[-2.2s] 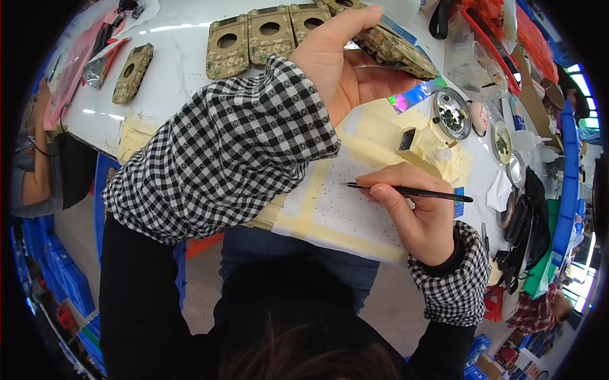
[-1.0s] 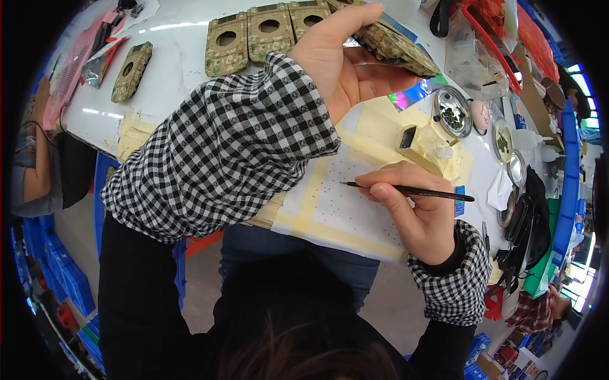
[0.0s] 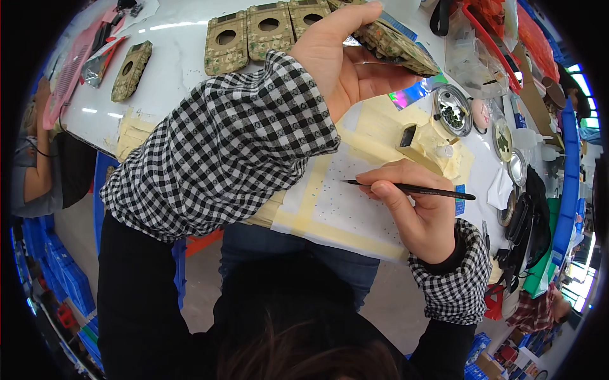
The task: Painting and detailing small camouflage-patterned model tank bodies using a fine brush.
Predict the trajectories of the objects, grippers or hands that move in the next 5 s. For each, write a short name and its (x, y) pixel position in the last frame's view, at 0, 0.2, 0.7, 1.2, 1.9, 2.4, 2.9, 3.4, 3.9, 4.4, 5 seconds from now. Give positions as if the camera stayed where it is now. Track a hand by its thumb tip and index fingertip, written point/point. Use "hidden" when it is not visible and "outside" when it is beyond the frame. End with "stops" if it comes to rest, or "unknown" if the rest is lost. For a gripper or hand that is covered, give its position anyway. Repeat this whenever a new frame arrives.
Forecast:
camouflage model tank hull: (393, 43) (393, 43) (403, 62) (421, 108) stops
black tweezers: (409, 188) (413, 188) (493, 187) (516, 196) (515, 196) (515, 195) (514, 194) (513, 194) (512, 194) (512, 193) (520, 193)
left hand: (372, 3)/(393, 28) (373, 3)/(393, 28) (390, 20)/(409, 41) (429, 69)/(430, 68) (436, 72)/(427, 70) unknown
right hand: (372, 189)/(368, 181) (374, 187)/(370, 179) (476, 175)/(455, 161) (504, 179)/(484, 159) stops

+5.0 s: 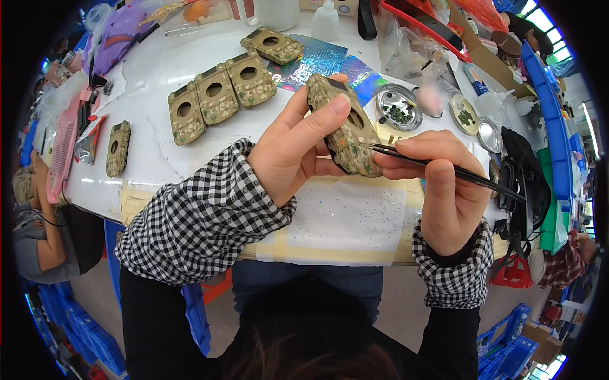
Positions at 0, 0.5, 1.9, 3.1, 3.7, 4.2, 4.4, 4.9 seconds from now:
camouflage model tank hull: (344, 126) (341, 121) (351, 140) (332, 117) (330, 116) stops
black tweezers: (463, 164) (474, 160) (449, 167) (434, 165) (457, 236) (432, 235) stops
thin needle applicator with tan handle: (390, 141) (390, 141) (406, 148) (401, 135) (400, 152) stops
left hand: (336, 91)/(350, 84) (324, 85)/(345, 85) (336, 104)/(364, 99) (310, 83)/(340, 81) (299, 81)/(335, 83) (294, 78)/(336, 90) unknown

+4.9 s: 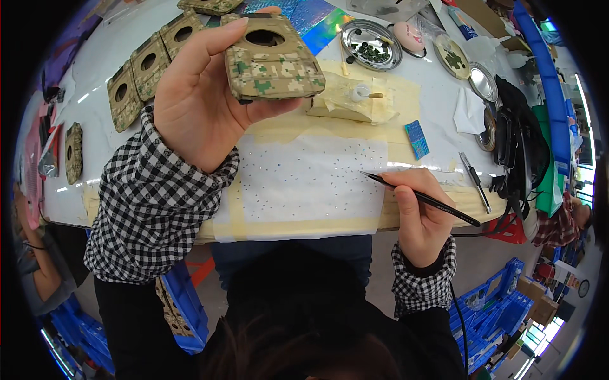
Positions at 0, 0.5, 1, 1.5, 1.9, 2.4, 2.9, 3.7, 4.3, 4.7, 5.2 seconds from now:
camouflage model tank hull: (271, 58) (271, 58) (281, 64) (290, 70) (292, 72) (293, 73) (294, 73) (293, 73) (293, 74) (293, 74) (290, 69)
black tweezers: (422, 196) (424, 196) (474, 180) (434, 102) (424, 94) (421, 96) (419, 96) (416, 93) (416, 95) (416, 96) (479, 105)
left hand: (219, 24)/(283, 27) (219, 25)/(284, 31) (234, 26)/(288, 23) (246, 29)/(304, 32) (249, 27)/(312, 40) (251, 28)/(314, 44) (250, 30)/(311, 41) (253, 28)/(310, 42) (253, 28)/(313, 44) (253, 27)/(312, 44) (249, 28)/(304, 35)
right hand: (393, 187)/(391, 178) (398, 186)/(393, 178) (457, 174)/(433, 152) (395, 87)/(349, 77) (360, 92)/(336, 66) stops

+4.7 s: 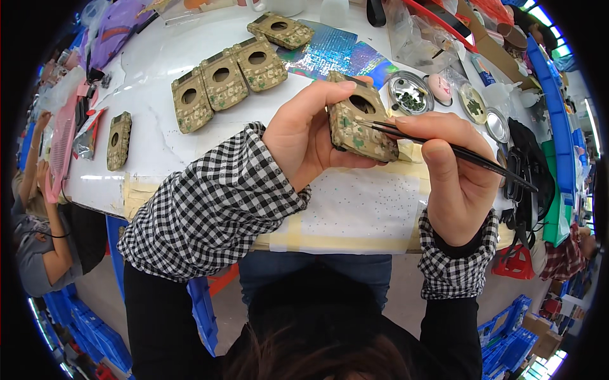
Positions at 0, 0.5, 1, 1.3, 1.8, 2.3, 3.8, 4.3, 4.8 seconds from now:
camouflage model tank hull: (362, 118) (358, 112) (351, 112) (352, 114) (358, 125) (359, 125) (340, 115) stops
black tweezers: (453, 149) (489, 154) (446, 171) (481, 182) (461, 160) (460, 159) (452, 195) (446, 195) (445, 195)
thin needle applicator with tan handle: (419, 142) (419, 142) (418, 139) (447, 137) (420, 131) (419, 130) (404, 136) stops
left hand: (341, 76)/(374, 94) (336, 74)/(367, 84) (329, 76)/(365, 83) (329, 78)/(366, 84) (339, 83)/(375, 92) (340, 84)/(376, 92) (318, 72)/(361, 89) stops
right hand: (429, 145)/(406, 126) (472, 149)/(459, 120) (424, 147)/(434, 137) (445, 144)/(459, 134) (428, 130)/(427, 124) (430, 130)/(426, 123) (430, 194)/(426, 189) (423, 194)/(418, 190) (422, 194)/(417, 189)

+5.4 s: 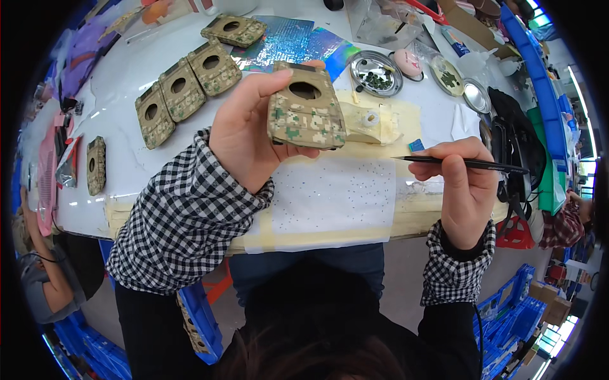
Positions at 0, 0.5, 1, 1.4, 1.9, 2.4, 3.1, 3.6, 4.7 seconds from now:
black tweezers: (462, 162) (431, 107) (427, 110) (426, 115) (426, 117) (426, 118) (427, 116) (427, 120) (413, 196)
right hand: (443, 155)/(431, 153) (401, 100)/(377, 101) (394, 104)/(374, 103) (382, 114)/(371, 104) (375, 117)/(369, 103) (375, 119)/(369, 104) (388, 115)/(374, 103) (378, 120)/(373, 105) (343, 190)/(360, 133)

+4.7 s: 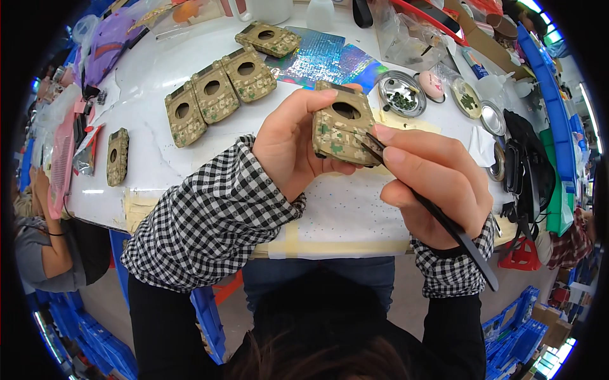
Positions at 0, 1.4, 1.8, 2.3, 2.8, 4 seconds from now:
camouflage model tank hull: (345, 124) (336, 124) (342, 132) (344, 133) (341, 130) (322, 118)
black tweezers: (436, 211) (478, 170) (461, 161) (453, 157) (458, 159) (455, 194)
thin needle applicator with tan handle: hidden (439, 127) (417, 144) (410, 138) (424, 125) (394, 133)
left hand: (322, 91)/(361, 97) (315, 87)/(354, 94) (321, 92)/(360, 99) (324, 94)/(366, 102) (320, 91)/(360, 104) (296, 80)/(342, 101)
right hand: (376, 202)/(394, 152) (441, 131)/(450, 123) (425, 139)/(426, 132) (430, 136)/(418, 134) (433, 119)/(440, 120) (434, 197)/(434, 192)

